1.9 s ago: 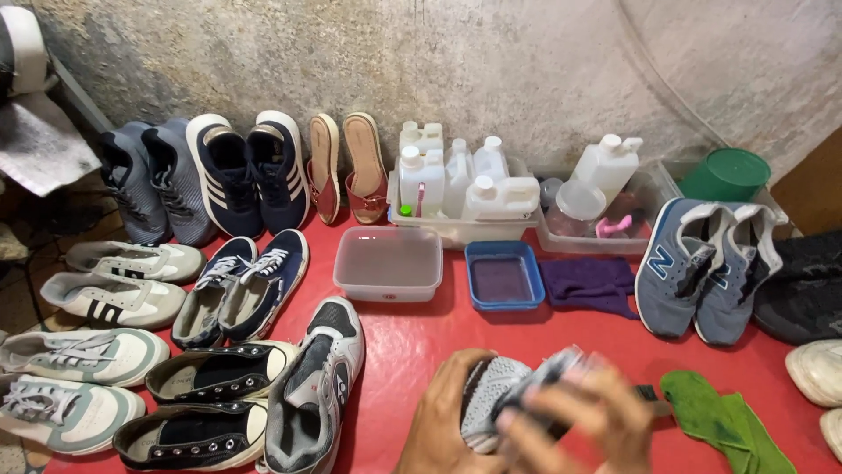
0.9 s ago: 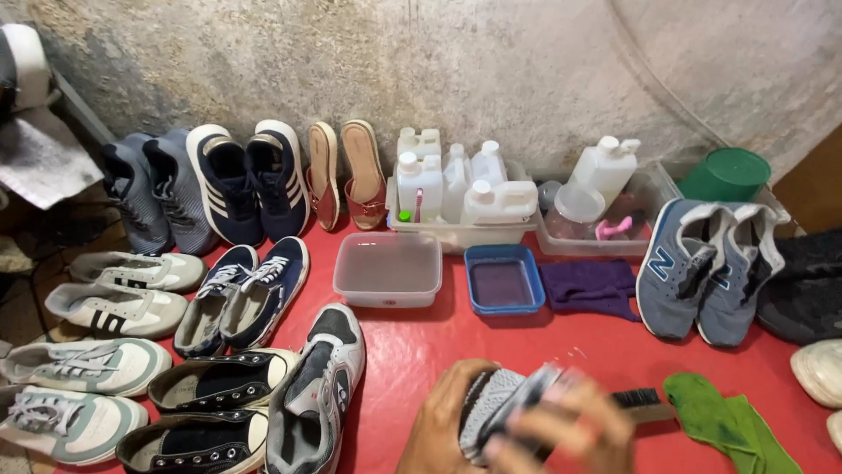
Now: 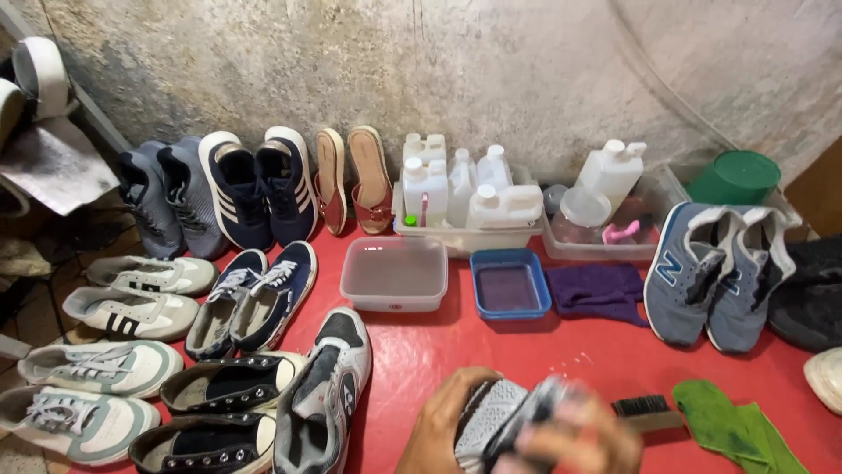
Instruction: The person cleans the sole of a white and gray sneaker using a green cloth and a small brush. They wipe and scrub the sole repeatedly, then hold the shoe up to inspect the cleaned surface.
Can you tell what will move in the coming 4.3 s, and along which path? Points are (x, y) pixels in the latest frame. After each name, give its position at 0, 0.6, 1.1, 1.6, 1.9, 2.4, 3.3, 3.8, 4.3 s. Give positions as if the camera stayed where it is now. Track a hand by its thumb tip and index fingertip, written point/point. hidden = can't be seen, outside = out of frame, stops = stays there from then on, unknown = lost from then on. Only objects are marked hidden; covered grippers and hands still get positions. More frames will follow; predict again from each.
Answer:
white and gray Yonex sneaker: (487, 424) (487, 421) (481, 432) (476, 433) (464, 446) (451, 443) (457, 440) (469, 428) (476, 429)
small black brush: (529, 420) (530, 430) (535, 423) (520, 420) (551, 396) (493, 425) (505, 424) (517, 422) hidden
left hand: (502, 442)/(499, 382) (495, 454)/(495, 379) (491, 428)/(500, 396) (487, 430)/(497, 402) outside/(471, 418) (463, 447)/(468, 428) (475, 452)/(479, 420) (486, 439)/(490, 394) (492, 436)/(494, 389)
right hand: (496, 429)/(524, 431) (528, 468)/(516, 454) (532, 436)/(512, 436) (520, 430)/(496, 447) (561, 404)/(551, 367) (490, 451)/(479, 435) (501, 444)/(482, 422) (514, 435)/(493, 433) unknown

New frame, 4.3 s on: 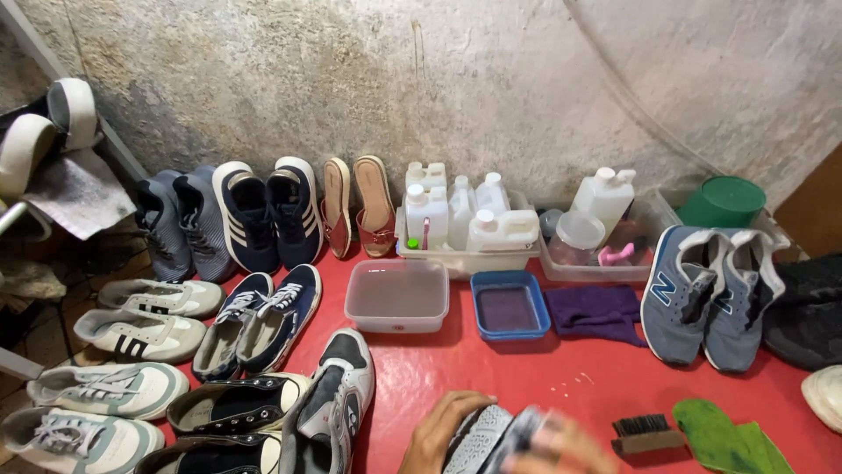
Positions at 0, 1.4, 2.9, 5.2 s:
white and gray Yonex sneaker: (478, 444) (490, 437) (480, 458) (461, 452)
small black brush: hidden (530, 426) (504, 421) (507, 427)
left hand: (493, 450)/(495, 405) (504, 459)/(492, 389) outside/(499, 412) (474, 457)/(477, 429)

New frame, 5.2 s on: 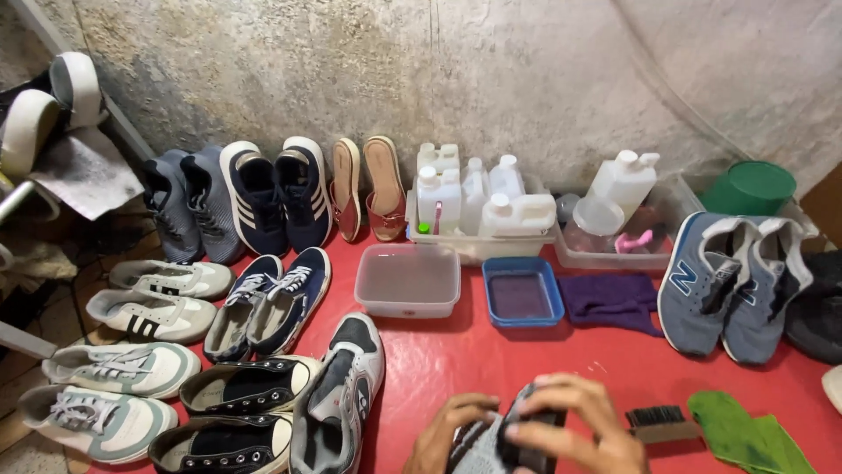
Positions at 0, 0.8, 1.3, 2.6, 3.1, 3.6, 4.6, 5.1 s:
white and gray Yonex sneaker: (478, 449) (476, 440) (481, 435) (507, 441) (503, 439) (525, 440) (522, 448) (527, 436)
small black brush: (531, 429) (559, 417) (590, 421) stops
green cloth: (746, 435) (746, 435) (775, 453) (563, 426) (549, 428) (561, 411) (557, 413) (566, 390)
left hand: (492, 455)/(494, 427) (443, 444)/(457, 400) (448, 437)/(460, 405) outside/(513, 386) outside/(516, 384) (552, 467)/(505, 343) (545, 467)/(505, 350) (545, 473)/(497, 352)
right hand: (509, 459)/(512, 445) (525, 425)/(542, 406) (715, 419)/(773, 424) (563, 455)/(523, 411) outside/(516, 419) (573, 422)/(559, 403) (543, 414)/(514, 397) (580, 385)/(523, 372)

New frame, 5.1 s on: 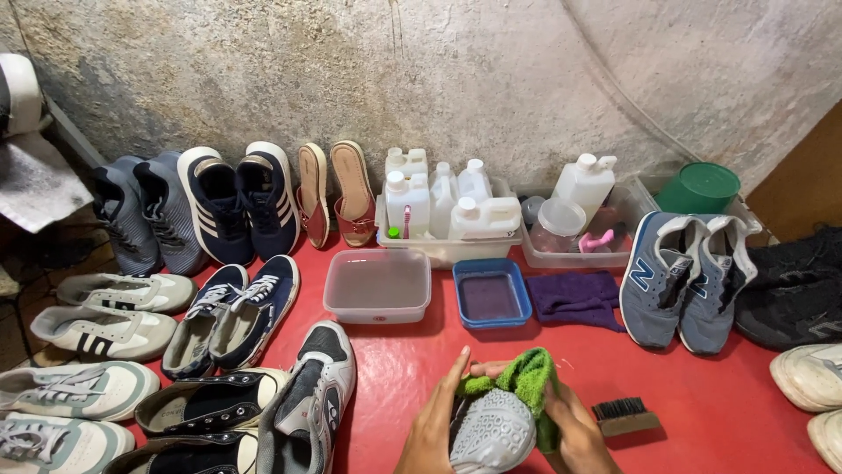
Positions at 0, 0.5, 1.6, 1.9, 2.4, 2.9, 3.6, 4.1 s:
white and gray Yonex sneaker: (492, 432) (486, 422) (470, 405) (485, 440) (451, 455) (450, 447) (449, 438) (441, 425)
green cloth: (524, 384) (514, 392) (484, 414) (509, 393) (487, 422) (452, 408) (512, 404) (508, 434)
left hand: (509, 467)/(462, 350) (511, 448)/(471, 336) (488, 401)/(469, 344) (507, 450)/(460, 356) (470, 444)/(429, 363) (458, 426)/(427, 360) (408, 385)/(438, 427) (406, 422)/(409, 398)
right hand: (540, 378)/(487, 369) (516, 395)/(481, 376) (471, 439)/(462, 396) (512, 387)/(486, 382) (501, 433)/(454, 440) (482, 444)/(452, 451) (531, 393)/(525, 371) (467, 440)/(433, 428)

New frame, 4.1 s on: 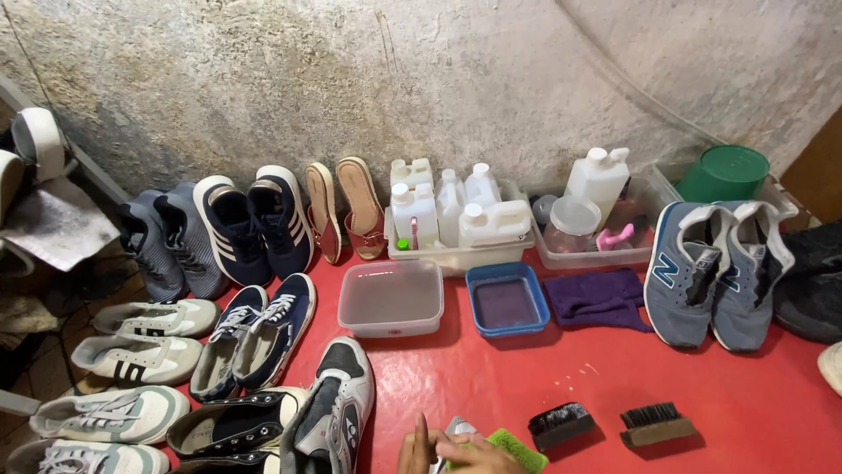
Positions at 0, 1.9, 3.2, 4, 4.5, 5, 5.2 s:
white and gray Yonex sneaker: (457, 435) (417, 425) (480, 459) outside stops
green cloth: (510, 452) (733, 408) (742, 428) stops
left hand: (422, 432)/(423, 408) (363, 422)/(328, 425) outside/(357, 449) unknown
right hand: (478, 453)/(444, 440) (709, 394)/(734, 372) outside/(575, 436) (613, 472)/(586, 444) outside/(594, 432) outside/(603, 420) outside/(607, 417)

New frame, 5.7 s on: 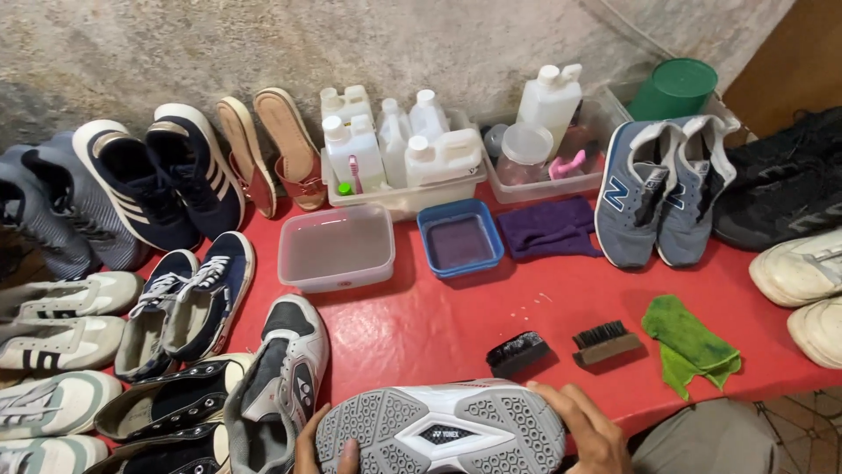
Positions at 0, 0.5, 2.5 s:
white and gray Yonex sneaker: (441, 431) (450, 429) (433, 455)
left hand: (353, 444)/(325, 405) (343, 397)/(325, 365) (389, 462)/(403, 452)
right hand: (532, 449)/(532, 382) (564, 438)/(559, 374) (549, 427)/(523, 397)

